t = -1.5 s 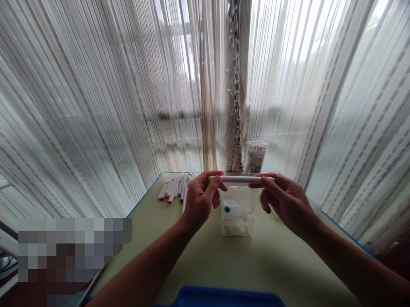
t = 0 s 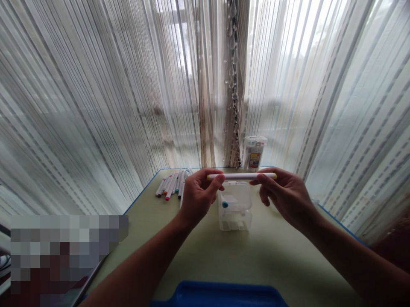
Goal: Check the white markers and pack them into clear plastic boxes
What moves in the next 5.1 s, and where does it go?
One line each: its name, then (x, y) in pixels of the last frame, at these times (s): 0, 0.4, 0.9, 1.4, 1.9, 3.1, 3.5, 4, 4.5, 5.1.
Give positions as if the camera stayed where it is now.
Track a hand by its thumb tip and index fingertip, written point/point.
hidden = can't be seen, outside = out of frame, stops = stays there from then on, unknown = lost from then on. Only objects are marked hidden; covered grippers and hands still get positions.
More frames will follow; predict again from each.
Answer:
left hand: (226, 177)/(224, 176) (224, 174)/(225, 173) (216, 170)/(221, 170) (228, 180)/(224, 176) (218, 171)/(221, 170) (219, 171)/(218, 171) (219, 169)/(218, 174) (225, 175)/(221, 172) (224, 170)/(219, 181) (222, 173)/(220, 170)
right hand: (258, 176)/(256, 177) (262, 171)/(257, 176) (267, 167)/(256, 171) (258, 177)/(255, 174) (264, 170)/(255, 172) (259, 174)/(257, 171) (260, 172)/(257, 175) (266, 169)/(262, 181) (260, 173)/(255, 172) (263, 168)/(261, 173)

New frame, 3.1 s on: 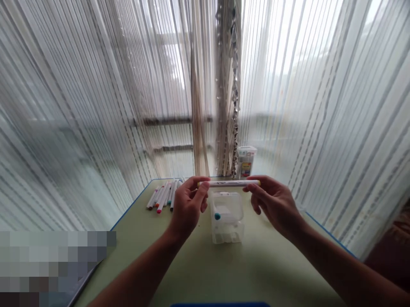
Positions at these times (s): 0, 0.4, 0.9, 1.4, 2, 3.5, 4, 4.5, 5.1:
white marker with yellow cap: (229, 183) (229, 186) (230, 182) (230, 183) (231, 182) (236, 188) (218, 182) (206, 179) (224, 184)
left hand: (212, 181)/(211, 181) (211, 179)/(211, 184) (217, 185)/(213, 182) (216, 180)/(211, 191) (214, 183)/(212, 180) (226, 196)/(222, 189) (192, 176)/(192, 177) (188, 178)/(189, 178) (198, 177)/(198, 179)
right hand: (249, 184)/(248, 180) (251, 182)/(248, 184) (256, 179)/(253, 191) (250, 183)/(247, 181) (254, 178)/(252, 183) (248, 186)/(250, 184) (254, 183)/(247, 179) (250, 185)/(244, 185) (253, 183)/(245, 179)

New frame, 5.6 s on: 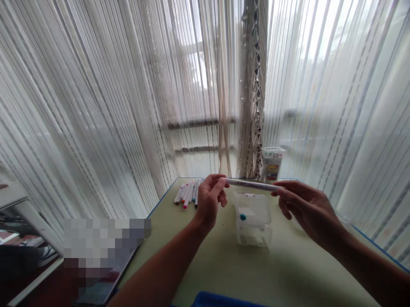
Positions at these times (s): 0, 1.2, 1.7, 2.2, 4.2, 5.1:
white marker with yellow cap: (251, 184) (263, 188) (257, 190) (263, 188) (252, 186) (252, 184)
left hand: (227, 180)/(226, 179) (252, 200)/(249, 189) (252, 201)/(249, 190) (250, 198)/(244, 187) (232, 184)/(230, 182) (237, 186)/(233, 181)

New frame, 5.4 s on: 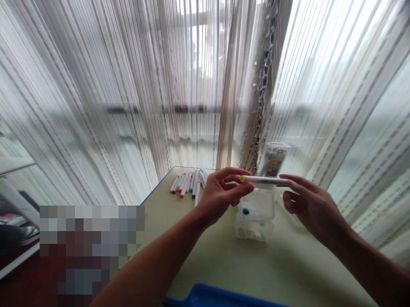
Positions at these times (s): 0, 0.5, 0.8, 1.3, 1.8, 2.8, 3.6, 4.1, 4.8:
white marker with yellow cap: (264, 180) (264, 179) (262, 176) (244, 171) (264, 176) (243, 171) (263, 182) (267, 181) (270, 181)
left hand: (256, 190)/(250, 179) (252, 185)/(246, 178) (242, 176)/(238, 172) (227, 171)/(223, 167) (242, 175)/(236, 171) (227, 169)/(222, 167) (236, 171)/(232, 173) (246, 178)/(241, 173) (247, 188)/(249, 178)
right hand: (286, 181)/(281, 177) (289, 179)/(285, 176) (290, 180)/(287, 174) (303, 180)/(289, 174) (297, 179)/(286, 176) (308, 177)/(290, 175) (291, 193)/(286, 177) (292, 183)/(287, 182) (295, 180)/(290, 183)

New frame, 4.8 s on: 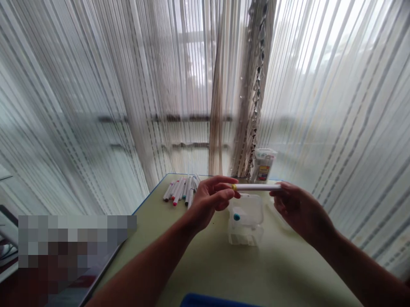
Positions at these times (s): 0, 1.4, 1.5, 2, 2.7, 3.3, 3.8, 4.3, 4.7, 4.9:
white marker with yellow cap: (256, 187) (248, 183) (251, 183) (260, 186) (282, 200) (247, 215) (241, 215) stops
left hand: (235, 194)/(237, 184) (227, 178)/(224, 178) (230, 181)/(228, 180) (233, 194)/(236, 187) (224, 186)/(227, 187) (226, 184)/(228, 186) (226, 185)/(228, 187) (227, 186)/(229, 188) (225, 188)/(229, 189) (226, 189)/(229, 190)
right hand: (279, 185)/(276, 188) (286, 191)/(273, 181) (283, 187)/(274, 184) (285, 183)/(280, 183) (299, 195)/(299, 193) (247, 223)/(254, 216) (243, 222)/(244, 216) (245, 218)/(242, 218) (243, 223)/(242, 214) (247, 223)/(244, 217)

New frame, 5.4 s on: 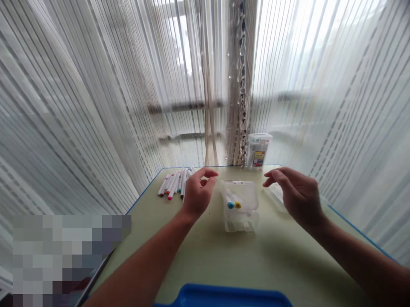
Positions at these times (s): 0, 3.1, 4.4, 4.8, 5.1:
left hand: (215, 179)/(217, 178) (221, 199)/(217, 196) (206, 193)/(199, 192) (208, 194)/(201, 192) (203, 188)/(201, 189)
right hand: (272, 171)/(265, 182) (247, 198)/(248, 202) unknown

